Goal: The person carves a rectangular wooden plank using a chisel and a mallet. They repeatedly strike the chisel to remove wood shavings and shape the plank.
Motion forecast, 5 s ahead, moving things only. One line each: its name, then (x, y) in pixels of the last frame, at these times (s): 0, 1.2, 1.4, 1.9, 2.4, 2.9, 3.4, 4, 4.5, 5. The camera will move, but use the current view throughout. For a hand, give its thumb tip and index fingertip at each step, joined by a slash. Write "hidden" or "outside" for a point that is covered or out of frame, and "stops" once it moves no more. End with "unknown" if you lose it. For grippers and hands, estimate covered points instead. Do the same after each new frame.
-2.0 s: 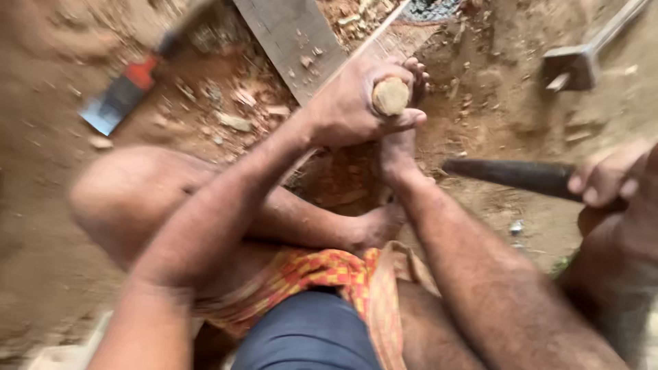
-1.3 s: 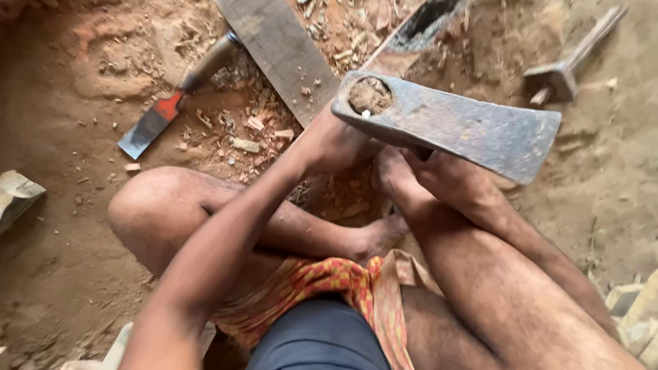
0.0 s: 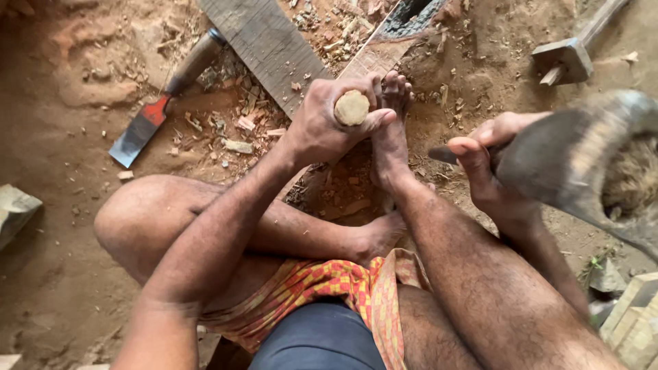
narrow chisel with wooden handle: (352, 108) (352, 109) (350, 106) (344, 96) (339, 103) (343, 110) (371, 50) (330, 96) (256, 112) (257, 110)
adze with steel head and dark handle: (560, 164) (575, 156) (385, 113) (450, 169) (524, 142) (541, 157) (500, 190) (491, 172) (543, 161) (550, 144)
left hand: (390, 122)/(371, 112) (374, 124)/(364, 120) (371, 118)/(380, 96) (353, 107)/(350, 117) (357, 92)/(361, 84) (370, 84)/(380, 59) (394, 61)/(375, 61) (363, 100)/(348, 94) (318, 106)/(298, 85) (310, 114)/(306, 110)
right hand: (380, 112)/(373, 79) (443, 152)/(463, 110) (397, 139)/(411, 108) (405, 143)/(422, 124) (444, 123)/(464, 119) (438, 114)/(452, 108) (431, 123)/(443, 110) (364, 96)/(369, 66) (369, 96)/(374, 80) (478, 121)/(497, 118)

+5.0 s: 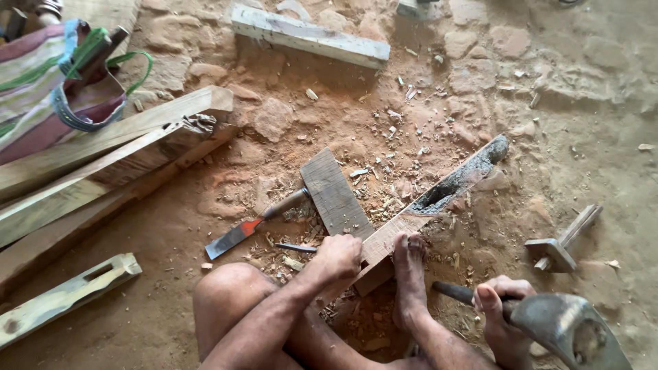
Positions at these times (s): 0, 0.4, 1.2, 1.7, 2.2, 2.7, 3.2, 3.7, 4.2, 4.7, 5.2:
narrow chisel with wooden handle: (313, 250) (320, 252) (386, 242) (420, 269) (421, 258) (422, 256) (422, 255) (350, 286) (429, 226) (418, 231) (327, 268)
adze with steel head and dark handle: (540, 317) (554, 304) (560, 349) (590, 330) (509, 247) (504, 235) (616, 281) (526, 289) (564, 298) (554, 292) (548, 320)
left hand: (351, 261)/(349, 258) (354, 260)/(350, 252) (413, 258)/(397, 246) (433, 285)/(432, 270) (429, 274)/(428, 260) (420, 275)/(427, 257) (422, 274)/(427, 257) (372, 315)/(350, 317) (454, 229)/(439, 239) (438, 236)/(424, 230) (359, 267)/(347, 265)
right hand: (482, 288)/(496, 288) (487, 277)/(504, 281) (398, 276)/(412, 284) (390, 268)/(389, 277) (404, 260)/(394, 263) (414, 260)/(404, 256) (392, 260)/(391, 257) (457, 269)/(461, 267) (499, 261)/(523, 263) (488, 262)/(512, 264) (505, 283)/(531, 285)

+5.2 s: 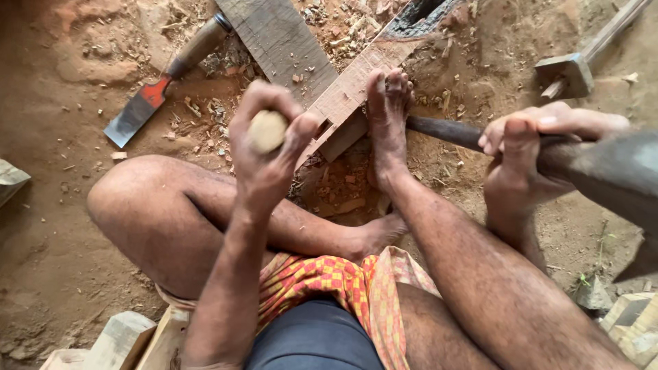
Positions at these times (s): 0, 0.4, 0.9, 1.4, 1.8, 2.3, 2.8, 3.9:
narrow chisel with wooden handle: (267, 131) (279, 153) (288, 162) (286, 162) (289, 155) hidden hidden hidden
adze with steel head and dark handle: (571, 162) (558, 191) (548, 205) (537, 212) (494, 236) (408, 243) (388, 164) (398, 128)
left hand: (313, 122)/(297, 120) (314, 146)/(293, 157) (326, 159)/(302, 166) (322, 158)/(299, 166) (329, 142)/(307, 152) (319, 120)/(319, 103) (322, 119)/(320, 113) (330, 104)/(337, 94)
right hand: (522, 119)/(558, 116) (512, 161)/(541, 154) (497, 177)/(514, 175) (469, 179)/(499, 168) (381, 157)/(409, 109) (385, 169)/(384, 141) (366, 148)/(362, 120) (377, 121)/(383, 100)

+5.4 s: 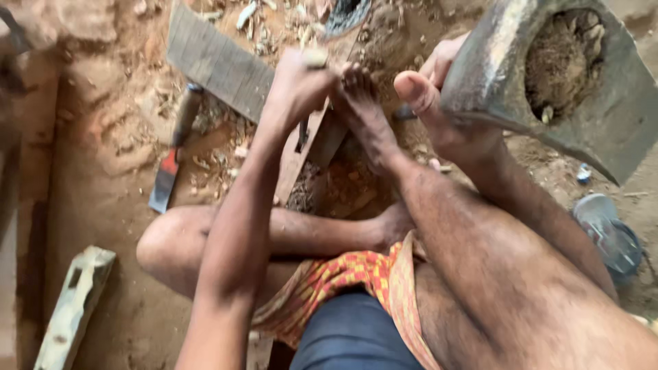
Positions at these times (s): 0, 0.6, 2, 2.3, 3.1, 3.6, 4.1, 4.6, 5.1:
narrow chisel with wooden handle: (313, 68) (247, 162) (276, 181) hidden hidden hidden hidden hidden (271, 189)
adze with steel head and dark handle: (524, 82) (564, 123) (446, 166) (329, 182) (301, 208) (291, 219) (285, 198) (326, 172) (441, 175)
left hand: (332, 70)/(330, 84) (272, 140)/(268, 153) (304, 157)/(291, 171) (307, 146)/(296, 156) (302, 159)/(294, 161) (295, 161)/(288, 160) (296, 163)/(289, 159) (304, 141)/(298, 133) (292, 182)/(283, 190)
right hand: (410, 93)/(430, 81) (392, 94)/(342, 87) (340, 149)/(346, 129) (321, 160)/(307, 140) (319, 151)/(306, 134) (320, 160)/(320, 144) (325, 158)/(328, 137) (331, 161)/(314, 128) (364, 148)/(360, 122)

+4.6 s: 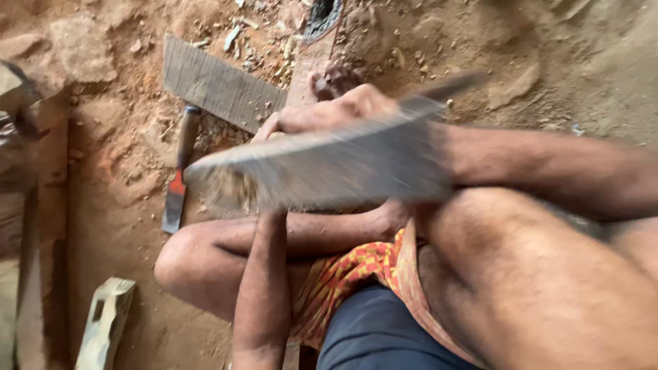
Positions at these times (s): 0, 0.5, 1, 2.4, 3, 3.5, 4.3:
narrow chisel with wooden handle: hidden (275, 191) (301, 80) (262, 180) (263, 180) (276, 178) (273, 159)
adze with steel head and dark handle: (324, 164) (429, 140) (469, 92) (459, 121) (458, 135) (332, 199) (325, 187)
left hand: (301, 145)/(294, 138) (294, 182)/(287, 191) (320, 81)/(317, 87) (289, 162)/(275, 173) (292, 162)/(278, 174) (302, 155)/(290, 165) (302, 163)/(297, 167)
right hand: (327, 154)/(307, 125) (355, 130)/(346, 106) (337, 100)/(337, 89) (383, 110)/(410, 87) (372, 113)/(395, 99) (315, 152)/(309, 148) (317, 154)/(304, 140)

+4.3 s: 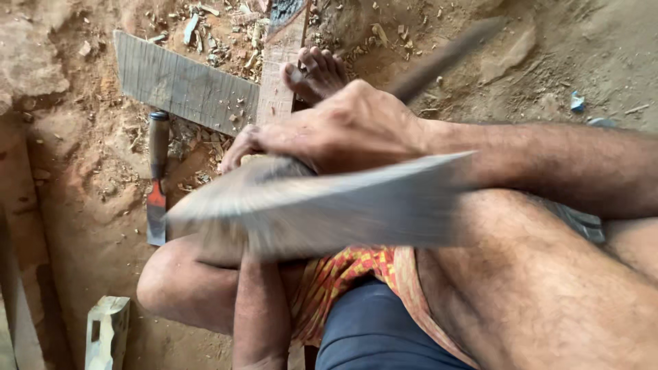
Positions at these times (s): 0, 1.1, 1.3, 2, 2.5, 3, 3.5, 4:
narrow chisel with wooden handle: (253, 161) (274, 136) (273, 140) (298, 40) (218, 203) (218, 145) (243, 176) (238, 182)
adze with steel head and dark handle: (308, 200) (342, 155) (415, 110) (457, 83) (541, 98) (599, 40) outside (554, 17)
left hand: (286, 163)/(281, 168) (292, 149)/(287, 149) (293, 124)/(288, 129) (308, 38)/(304, 27) (266, 166)/(236, 123) (240, 147)/(237, 143) (248, 174)/(239, 162) (258, 169)/(241, 131)
right hand: (295, 164)/(279, 149) (309, 152)/(293, 129) (320, 126)/(306, 95) (356, 89)/(337, 57) (332, 61)/(308, 44) (354, 49)/(330, 35) (317, 64)/(317, 27) (296, 87)/(308, 36)

